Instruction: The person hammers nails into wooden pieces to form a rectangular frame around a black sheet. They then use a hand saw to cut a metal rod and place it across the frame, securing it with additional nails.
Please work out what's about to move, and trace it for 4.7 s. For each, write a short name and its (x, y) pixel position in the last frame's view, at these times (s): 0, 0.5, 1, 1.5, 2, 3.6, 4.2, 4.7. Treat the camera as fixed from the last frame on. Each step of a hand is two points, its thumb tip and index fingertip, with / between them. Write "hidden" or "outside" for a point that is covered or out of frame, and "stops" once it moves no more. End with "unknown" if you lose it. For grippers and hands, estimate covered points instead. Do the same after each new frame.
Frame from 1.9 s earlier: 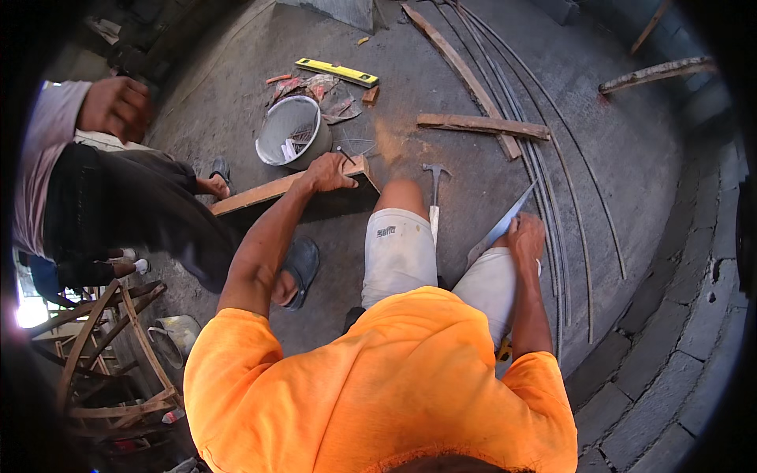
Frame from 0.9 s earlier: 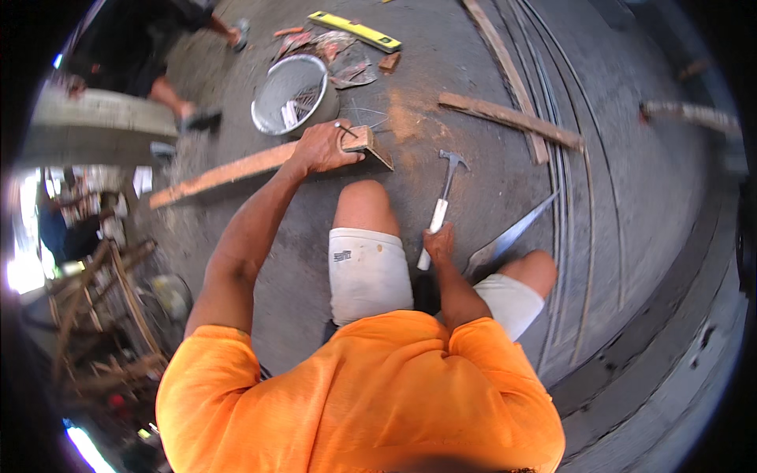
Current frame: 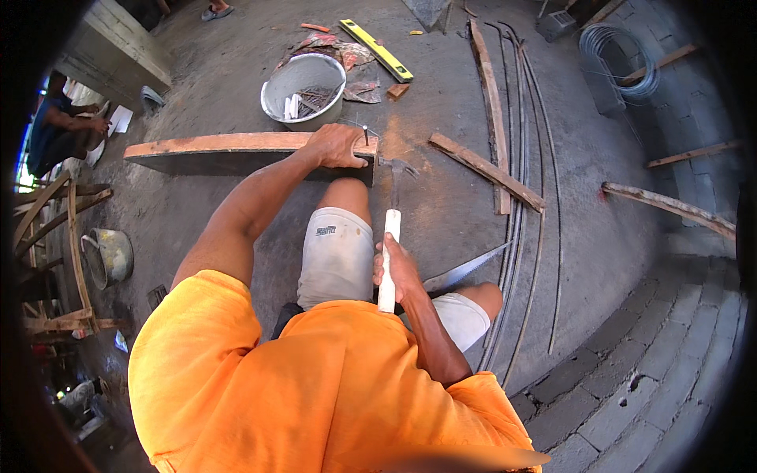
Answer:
claw hammer with white handle: (392, 227) (410, 213) (546, 279) (499, 216) (502, 169) (373, 208) (394, 216) (572, 394)
right hand: (389, 232)/(379, 247) (403, 248)/(421, 238) (525, 299)/(512, 221) (517, 252)/(473, 204) (470, 195)/(461, 203) (372, 236)/(391, 207) (382, 240)/(396, 235) (575, 381)/(546, 275)

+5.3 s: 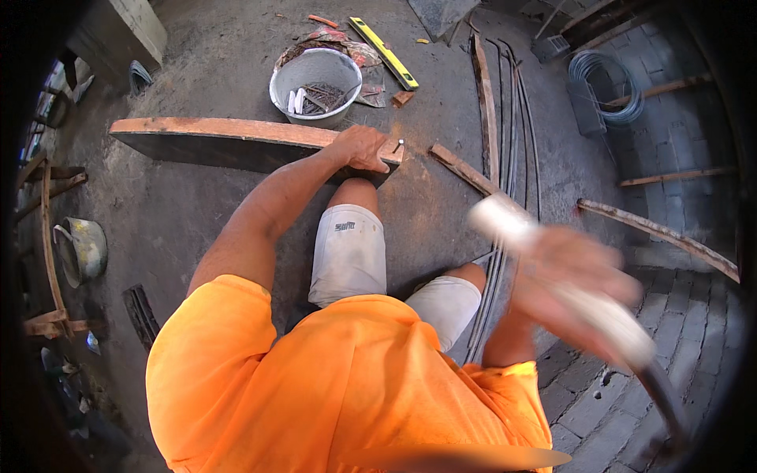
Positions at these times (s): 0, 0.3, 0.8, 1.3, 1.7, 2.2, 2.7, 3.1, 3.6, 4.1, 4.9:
claw hammer with white handle: (615, 331) (551, 195) (473, 202) (443, 221) (525, 271) (585, 330) (618, 321) (498, 199) (424, 215) (423, 236) (407, 252)
left hand: (383, 170)/(378, 145) (382, 172)/(378, 146) (382, 170)/(377, 143) (382, 175)/(376, 147) (382, 168)/(377, 142) (380, 169)/(374, 141) (380, 168)/(373, 141) (382, 167)/(373, 141) (383, 167)/(373, 142) (381, 158)/(374, 135) (353, 176)/(357, 147)
right hand: (588, 335)/(572, 256) (523, 219)/(518, 222) (465, 221)/(461, 235) (436, 236)/(436, 254) (502, 257)/(490, 239) (545, 297)/(532, 244) (578, 308)/(571, 253) (472, 231)/(466, 228) (420, 237)/(434, 245) (409, 233)/(405, 239) (368, 257)/(363, 258)

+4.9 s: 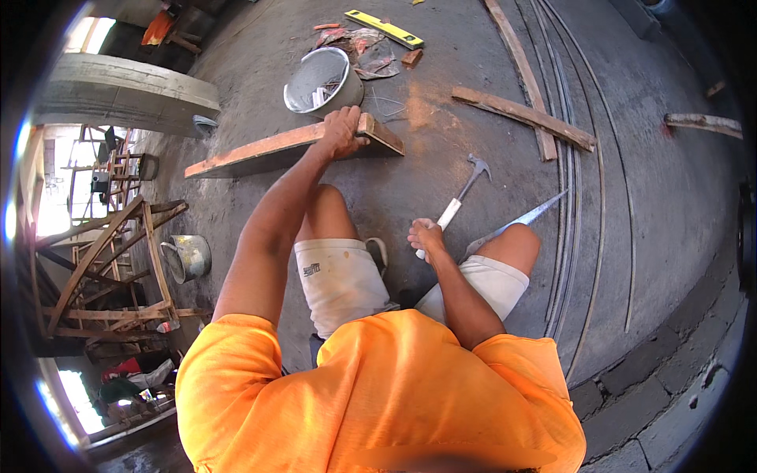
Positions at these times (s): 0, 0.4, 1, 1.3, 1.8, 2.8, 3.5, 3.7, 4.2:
black sheet with wooden frame: (287, 151) (296, 160) (304, 182) (307, 177) (313, 188) (331, 189) stops
left hand: (365, 143)/(357, 117) (364, 157)/(358, 131) (266, 214)/(258, 178) (250, 196)/(253, 174) (289, 145)/(287, 141) (355, 79)/(352, 78) (347, 76)/(346, 77) (336, 73)/(335, 75) (306, 69)/(307, 68)
right hand: (414, 220)/(413, 222) (400, 200)/(419, 191) (381, 183)/(389, 158) (382, 195)/(399, 177) (395, 160)/(413, 148) (384, 166)/(406, 151) (381, 162)/(404, 149) (381, 161)/(404, 148) (378, 156)/(403, 142)

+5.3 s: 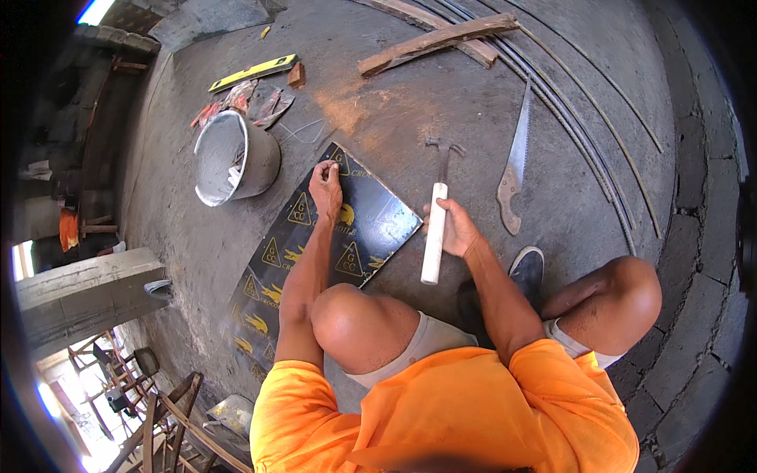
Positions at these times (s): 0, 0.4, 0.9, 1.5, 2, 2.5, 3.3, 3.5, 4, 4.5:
claw hammer with white handle: (439, 206) (448, 206) (396, 196) (395, 189) (394, 182) (399, 185) (379, 212) (379, 218) (394, 222) (445, 247)
small nail: (332, 167) (334, 166) (346, 157) (349, 154) hidden hidden hidden hidden hidden hidden
small nail: hidden hidden hidden hidden hidden hidden hidden hidden (378, 232) (385, 197)
left hand: (333, 165)/(332, 164) (336, 162)/(333, 161) (346, 161)/(342, 157) (350, 158)/(347, 154) (325, 163)/(316, 157) (326, 163)/(320, 156) (374, 227)/(377, 217) (372, 235)/(375, 220) (378, 229)/(379, 232) (387, 197)/(386, 195)
right hand: (436, 198)/(428, 208) (441, 201)/(436, 216) (405, 209)/(422, 212) (404, 201)/(426, 199) (411, 192)/(427, 186) (409, 186)/(432, 184) (380, 231)/(387, 233) (374, 238)/(380, 241) (395, 242)/(405, 239) (445, 265)/(458, 270)

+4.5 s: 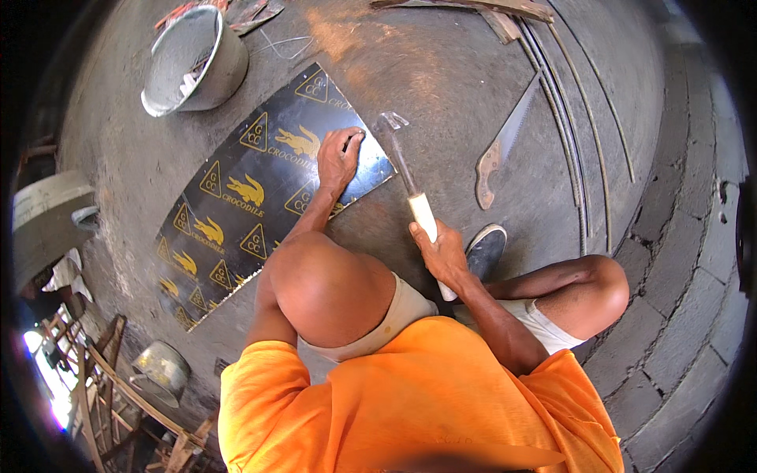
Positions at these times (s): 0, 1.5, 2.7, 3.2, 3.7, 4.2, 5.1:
claw hammer with white handle: (419, 206) (441, 184) (453, 197) (396, 163) (433, 141) stops
black sheet with wooden frame: (263, 192) (263, 192) (263, 192) (263, 192) (237, 216) (241, 227) (241, 229)
left hand: (360, 137)/(359, 134) (323, 112)/(316, 95) (328, 111)/(316, 94) (319, 111)/(295, 96) (252, 261)/(237, 282) (250, 268)/(259, 277) (244, 284)/(252, 268)
right hand: (413, 224)/(421, 232) (427, 212)/(436, 219) (433, 211)/(443, 210) (396, 178)/(404, 192) (371, 125)/(373, 104) (235, 136)/(243, 111) (220, 242)/(226, 194)

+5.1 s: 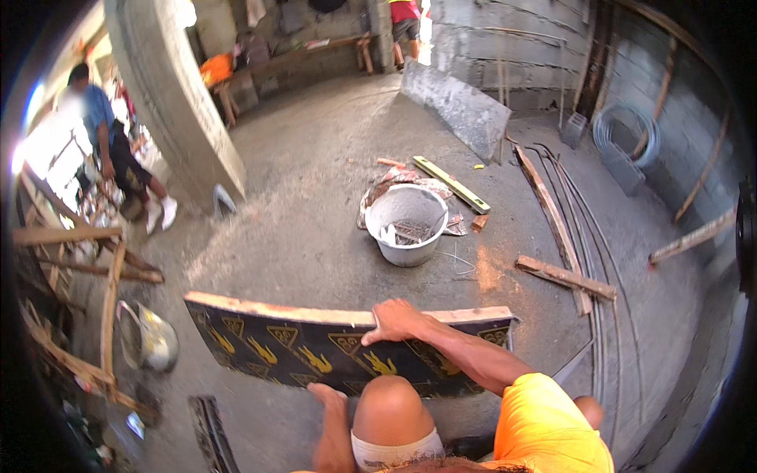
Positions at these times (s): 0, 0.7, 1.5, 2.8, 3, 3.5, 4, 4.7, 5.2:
claw hammer with white handle: (512, 368) (512, 368) (512, 368) (544, 378) (555, 391) (564, 364) stops
black sheet with wooden frame: (345, 349) (287, 104) (425, 314) (399, 333) (401, 332) (393, 341) stops
short wooden batten: (567, 278) (567, 278) (567, 278) (567, 278) (567, 278) (567, 278) (565, 279) (506, 297) (443, 291)
left hand: (307, 381)/(317, 378) (149, 165)/(177, 149) (361, 276)/(340, 285) (383, 300)/(396, 279) (390, 302)/(400, 283) (451, 354)/(455, 327) (457, 360)/(462, 334) (509, 297)/(516, 272) (458, 303)/(436, 286)
right hand: (365, 344)/(384, 322) (473, 284)/(445, 233) (435, 378)/(409, 363) (523, 390)/(532, 393) (536, 404)/(547, 405) (549, 306)/(561, 292) (566, 286)/(570, 277) (509, 336)/(511, 314) (560, 382)/(572, 389)

